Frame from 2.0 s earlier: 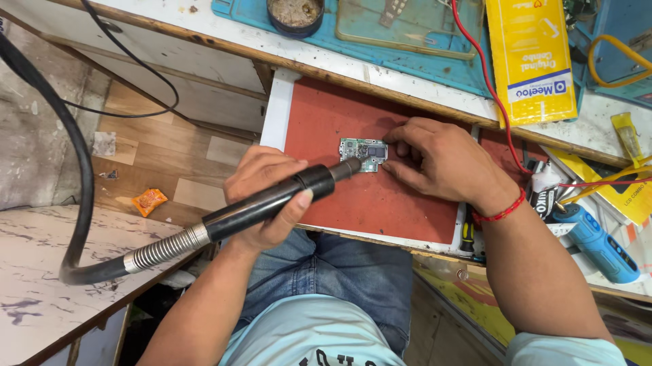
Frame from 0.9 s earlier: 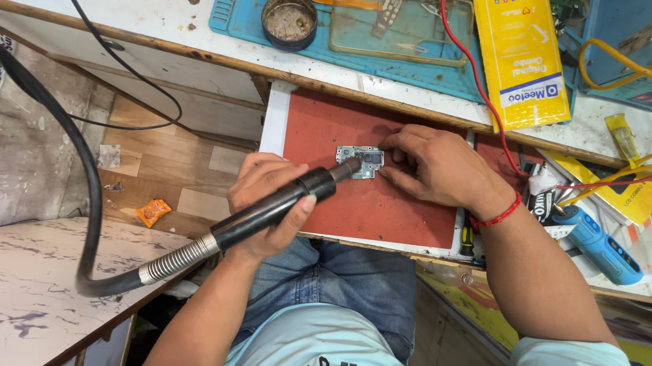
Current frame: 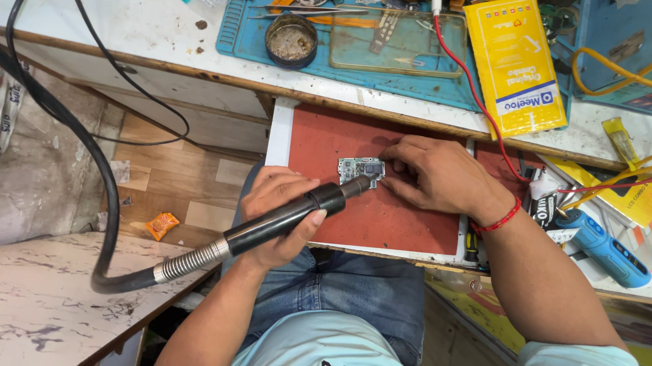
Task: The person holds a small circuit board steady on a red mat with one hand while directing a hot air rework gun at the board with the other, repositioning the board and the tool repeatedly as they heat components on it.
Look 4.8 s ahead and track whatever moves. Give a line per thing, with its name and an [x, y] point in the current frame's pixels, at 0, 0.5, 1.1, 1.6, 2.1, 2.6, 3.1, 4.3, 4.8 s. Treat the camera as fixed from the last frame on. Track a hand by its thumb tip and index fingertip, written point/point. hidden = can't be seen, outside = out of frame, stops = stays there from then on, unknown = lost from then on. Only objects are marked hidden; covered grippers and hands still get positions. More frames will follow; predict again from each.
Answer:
black hot air rework gun: [278, 220] [363, 163] [414, 141] [454, 126] [396, 162] [362, 176] [335, 178] [324, 193] [340, 195]
small green circuit board: [362, 172] [456, 122] [504, 104] [531, 85] [484, 107] [468, 117] [455, 124] [438, 136] [449, 139]
left hand: [320, 206]/[311, 176] [430, 148]/[409, 110] [495, 122]/[462, 79] [528, 100]/[495, 53] [465, 141]/[440, 100] [422, 148]/[402, 111] [400, 160]/[385, 130] [381, 168]/[367, 138] [398, 174]/[383, 139]
right hand: [389, 183]/[384, 158] [497, 139]/[491, 103] [550, 118]/[546, 77] [582, 102]/[576, 59] [529, 123]/[521, 85] [509, 132]/[506, 97] [493, 139]/[489, 107] [475, 151]/[473, 120] [486, 155]/[480, 119]

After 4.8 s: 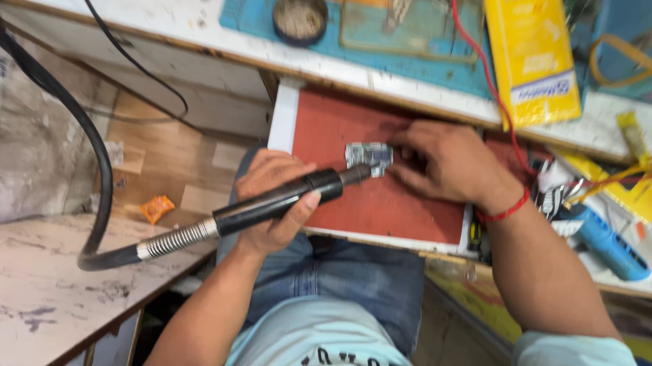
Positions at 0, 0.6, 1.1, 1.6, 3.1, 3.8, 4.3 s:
black hot air rework gun: [273, 203] [277, 192] [282, 191] [282, 199] [265, 196] [275, 206] [268, 201]
left hand: [313, 190]/[307, 164] [323, 184]/[314, 156] [330, 183]/[321, 154] [334, 187]/[323, 157] [314, 184]/[306, 158] [318, 200]/[314, 177] [311, 193]/[305, 167]
right hand: [394, 172]/[391, 145] [400, 174]/[397, 146] [407, 170]/[403, 145] [407, 172]/[402, 148] [391, 177]/[388, 152] [390, 184]/[385, 154] [390, 183]/[384, 157]

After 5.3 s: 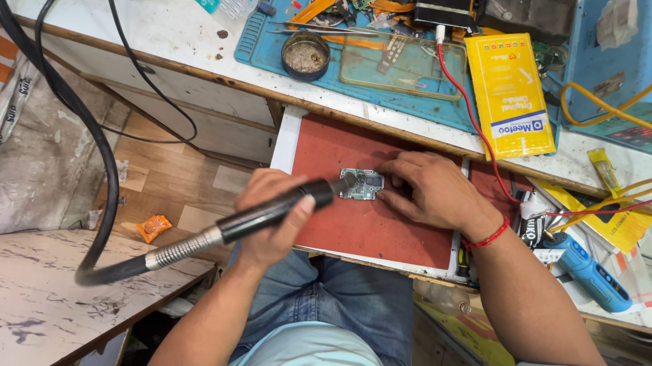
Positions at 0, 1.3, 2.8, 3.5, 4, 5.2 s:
black hot air rework gun: [269, 213] [264, 210] [278, 216] [269, 223] [274, 227] [276, 224]

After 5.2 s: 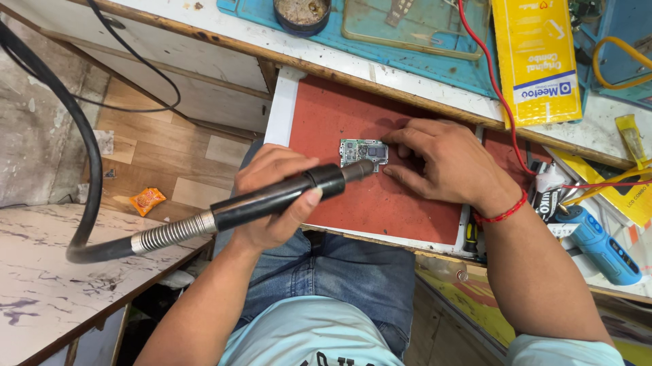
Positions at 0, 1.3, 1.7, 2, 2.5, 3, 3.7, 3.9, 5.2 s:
black hot air rework gun: [271, 200] [256, 188] [256, 191] [258, 189] [261, 192] [262, 191] [280, 196] [281, 199] [256, 187]
small green circuit board: [364, 156] [365, 155] [365, 156] [365, 160] [367, 163] [369, 164] [370, 155] [371, 155] [375, 143]
left hand: [315, 189]/[309, 158] [300, 175]/[295, 153] [303, 179]/[297, 155] [307, 182]/[298, 154] [312, 186]/[305, 157] [314, 185]/[305, 157] [328, 187]/[317, 156] [325, 185]/[316, 156] [303, 171]/[297, 150]
right hand: [391, 171]/[387, 143] [393, 164]/[387, 138] [392, 167]/[388, 141] [392, 171]/[386, 143] [394, 175]/[389, 147] [397, 175]/[391, 147] [398, 168]/[393, 139] [398, 168]/[394, 140] [400, 159]/[399, 128]

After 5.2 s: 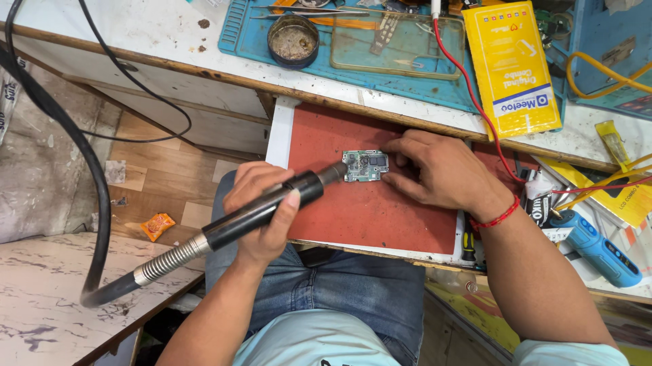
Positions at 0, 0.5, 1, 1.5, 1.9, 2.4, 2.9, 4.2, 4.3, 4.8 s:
black hot air rework gun: [258, 212] [256, 211] [271, 220] [266, 216] [267, 209] [269, 212] [272, 216] [280, 231] [267, 219] [265, 218]
small green circuit board: [366, 166] [367, 166] [367, 165] [367, 164] [367, 165] [368, 164] [366, 171] [370, 178] [369, 178] [366, 173]
left hand: [299, 196]/[293, 177] [294, 188]/[285, 172] [307, 199]/[299, 180] [304, 191]/[293, 172] [310, 194]/[298, 172] [312, 196]/[299, 171] [312, 199]/[302, 175] [321, 215]/[310, 190] [312, 207]/[304, 185] [309, 200]/[301, 178]

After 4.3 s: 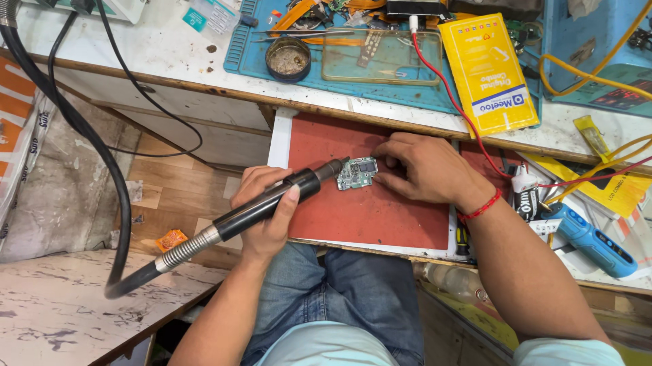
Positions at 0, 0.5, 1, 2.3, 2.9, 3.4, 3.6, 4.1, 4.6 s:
black hot air rework gun: [262, 207] [260, 205] [266, 202] [278, 214] [261, 199] [264, 195] [268, 199] [262, 194] [262, 198]
left hand: [301, 195]/[295, 178] [299, 189]/[292, 171] [302, 186]/[295, 168] [314, 198]/[309, 180] [302, 184]/[294, 166] [304, 182]/[295, 164] [307, 188]/[300, 170] [302, 182]/[293, 164] [302, 184]/[294, 166]
right hand: [379, 180]/[375, 157] [377, 174]/[374, 151] [377, 173]/[371, 151] [379, 175]/[374, 152] [368, 190]/[361, 153] [376, 180]/[372, 149] stops

